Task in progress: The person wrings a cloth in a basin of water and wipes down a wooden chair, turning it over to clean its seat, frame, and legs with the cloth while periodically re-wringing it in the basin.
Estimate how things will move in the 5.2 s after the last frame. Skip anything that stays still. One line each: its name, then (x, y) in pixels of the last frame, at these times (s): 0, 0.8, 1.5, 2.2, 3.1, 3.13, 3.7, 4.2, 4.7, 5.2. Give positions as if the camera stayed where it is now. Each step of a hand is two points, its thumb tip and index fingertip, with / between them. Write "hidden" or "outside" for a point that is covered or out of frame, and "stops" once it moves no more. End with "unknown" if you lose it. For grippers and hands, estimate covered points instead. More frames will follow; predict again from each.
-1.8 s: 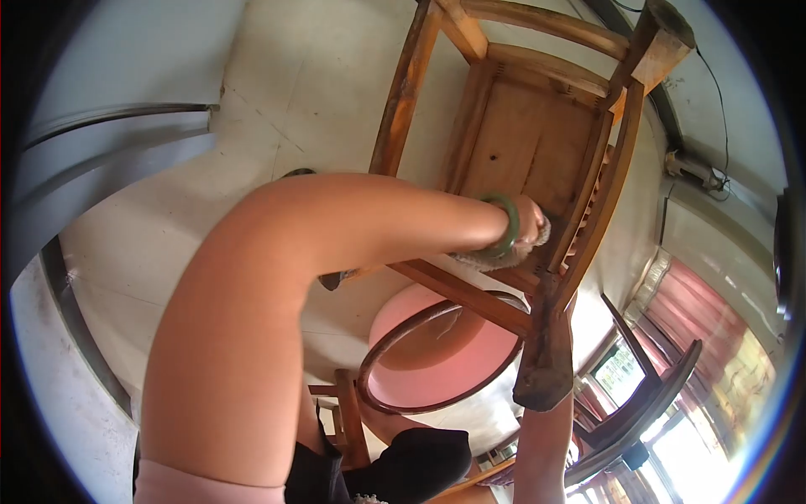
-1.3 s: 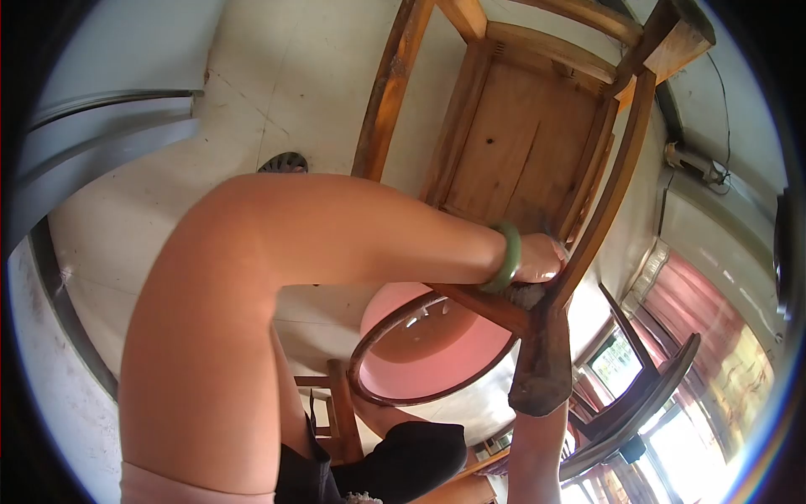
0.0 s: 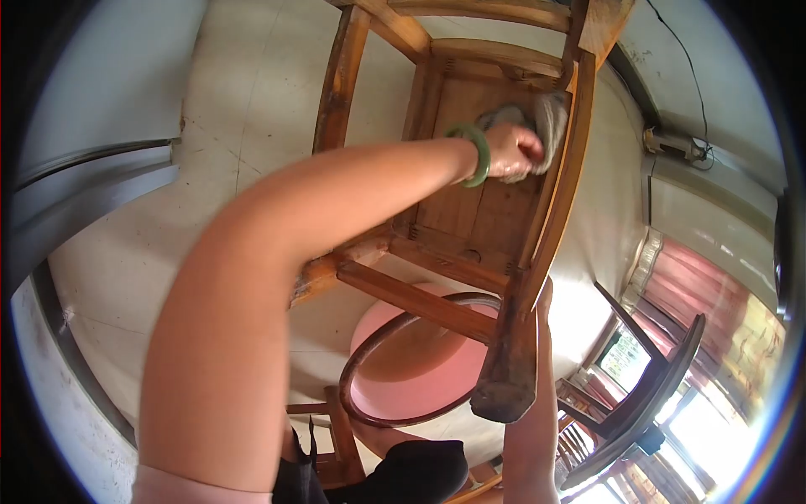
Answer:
grey cleaning cloth: (539, 129) (458, 96) (413, 146) (344, 54) (269, 126) (260, 128) outside (412, 362) (428, 384) (414, 328)
left hand: (526, 171)/(540, 160) (456, 120)/(460, 108) (406, 103)/(420, 97) (315, 52)/(318, 46) (279, 73)/(280, 73) (267, 71)/(269, 70) outside/(517, 495) (497, 414)/(495, 399) (512, 414)/(508, 404) (501, 412)/(496, 406)
right hand: (534, 263)/(521, 262) (533, 257)/(519, 256) (529, 258)/(518, 261) (536, 256)/(526, 259) (529, 258)/(518, 263) (529, 257)/(518, 261) (470, 422)/(467, 413) (398, 374)/(400, 370) (426, 398)/(434, 390) (401, 353)/(405, 345)

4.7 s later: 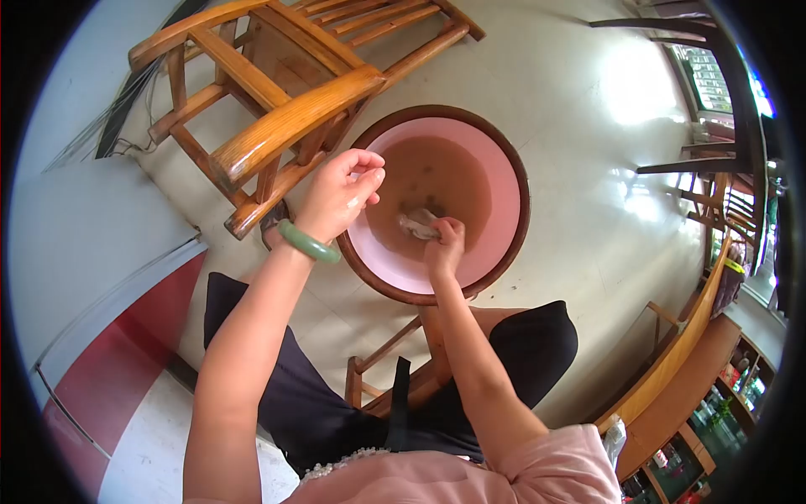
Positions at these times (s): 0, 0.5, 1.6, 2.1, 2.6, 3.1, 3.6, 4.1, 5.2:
grey cleaning cloth: (419, 223) (433, 197) (444, 214) (433, 211) (437, 211) (442, 211) (467, 210) (469, 222) (469, 229)
left hand: (381, 173)/(382, 169) (380, 182)/(380, 181) (447, 208)/(460, 215) (439, 215)/(434, 209) (422, 211)/(410, 202) (455, 188)/(456, 185) (459, 185)/(461, 181) (467, 177)/(469, 179) (478, 256)/(478, 246)
right hand: (436, 239)/(431, 225) (439, 225)/(444, 216) (453, 205)/(451, 212) (453, 210)/(454, 215) (440, 215)/(441, 220) (442, 212)/(439, 219) (476, 182)/(447, 181) (486, 181)/(473, 194) (475, 184)/(466, 186)

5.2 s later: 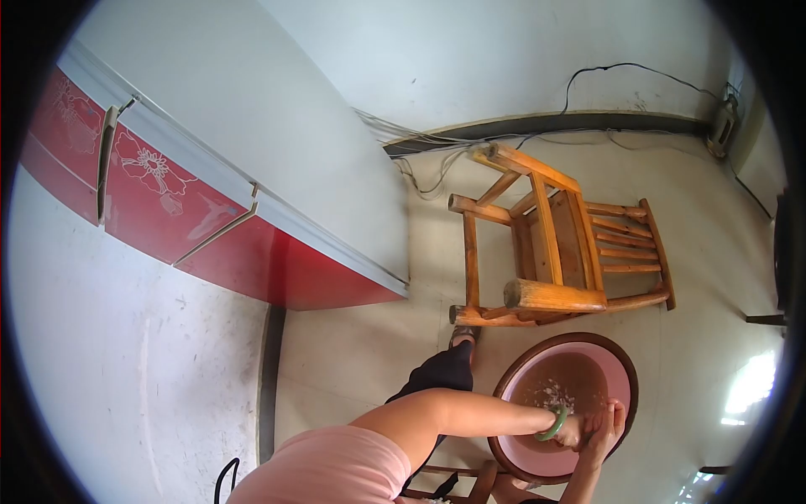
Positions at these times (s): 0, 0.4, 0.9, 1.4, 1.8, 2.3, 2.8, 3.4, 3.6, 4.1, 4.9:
grey cleaning cloth: (587, 428) (584, 427) (593, 408) (589, 390) (497, 369) (452, 263) (547, 229) (561, 276) (573, 293) (543, 284) (531, 218)
left hand: (574, 450)/(579, 445) (572, 446)/(576, 442) (577, 426)/(576, 417) (571, 387)/(584, 360) (502, 395)/(501, 370) (454, 272)/(448, 267) (556, 225)/(556, 215) (572, 291)/(583, 277) (578, 311)/(593, 307) (530, 307)/(537, 308) (532, 230)/(535, 225)
right hand: (613, 403)/(608, 401) (609, 401)/(602, 403) (609, 406)/(605, 399) (594, 394)/(603, 382) (463, 381)/(464, 364) (595, 276)/(600, 275) (587, 265)/(590, 268) (592, 268)/(592, 270) (590, 264)/(589, 266) stops

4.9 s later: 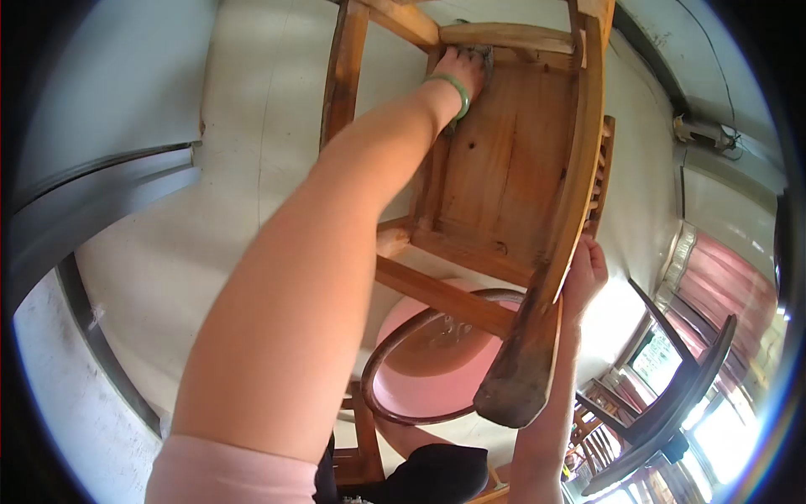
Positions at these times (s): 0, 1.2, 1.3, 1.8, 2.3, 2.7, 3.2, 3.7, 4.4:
grey cleaning cloth: (476, 58) (507, 207) (501, 223) (538, 113) (462, 190) (538, 80) (521, 112) (511, 199) (518, 239)
left hand: (470, 79)/(475, 72) (491, 210)/(511, 213) (481, 226)/(501, 232) (528, 112)/(542, 105) (460, 216)/(474, 222) (525, 95)/(534, 80) (557, 156)/(571, 139) (498, 244)/(514, 241) (513, 246)/(527, 243)

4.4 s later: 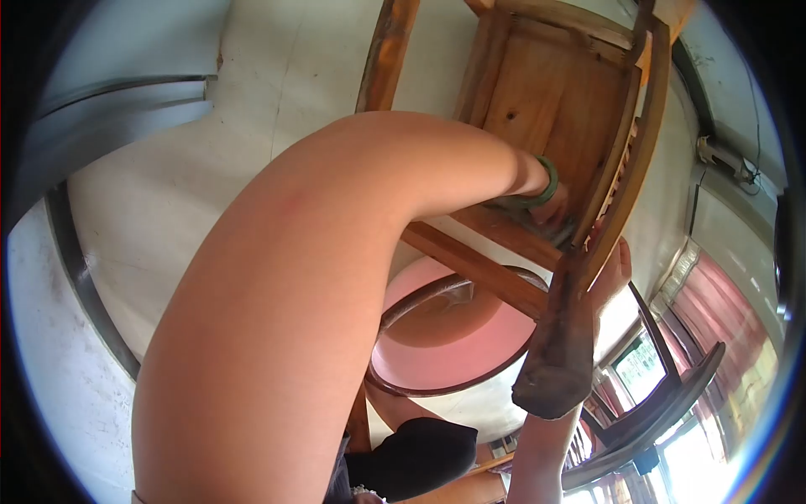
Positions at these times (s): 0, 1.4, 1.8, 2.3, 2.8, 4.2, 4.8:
grey cleaning cloth: (544, 219) (470, 203) (488, 172) (463, 190) (520, 158) (496, 50) (500, 56)
left hand: (539, 226)/(551, 225) (439, 191)/(443, 184) (503, 164)/(510, 161) (431, 187)/(440, 190) (538, 164)/(546, 161) (490, 76)/(490, 65) (486, 96)/(485, 96)

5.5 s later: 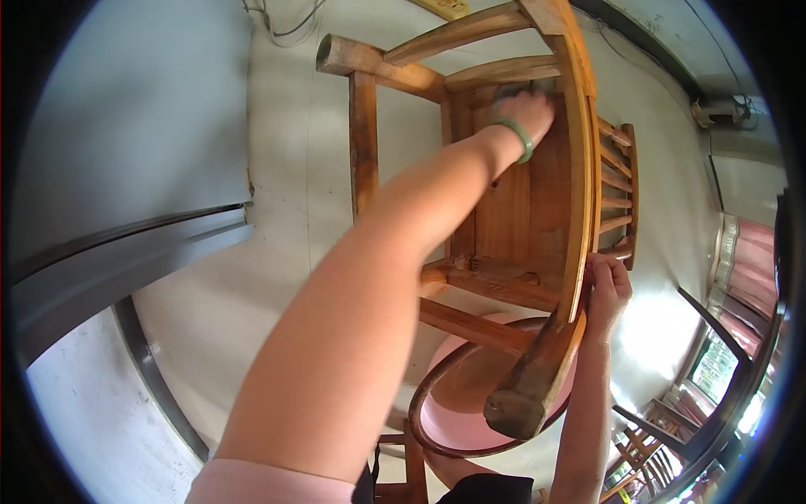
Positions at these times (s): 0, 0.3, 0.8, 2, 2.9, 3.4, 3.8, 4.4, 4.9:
grey cleaning cloth: (519, 92) (498, 81) (451, 62) (477, 108) (478, 253) (503, 109) (565, 189) (493, 259) (512, 264)
left hand: (539, 118)/(538, 107) (491, 143)/(495, 131) (407, 76)/(415, 74) (483, 135)/(489, 132) (474, 244)/(489, 248) (511, 129)/(506, 123) (544, 214)/(558, 208) (491, 253)/(498, 256) (504, 262)/(517, 264)

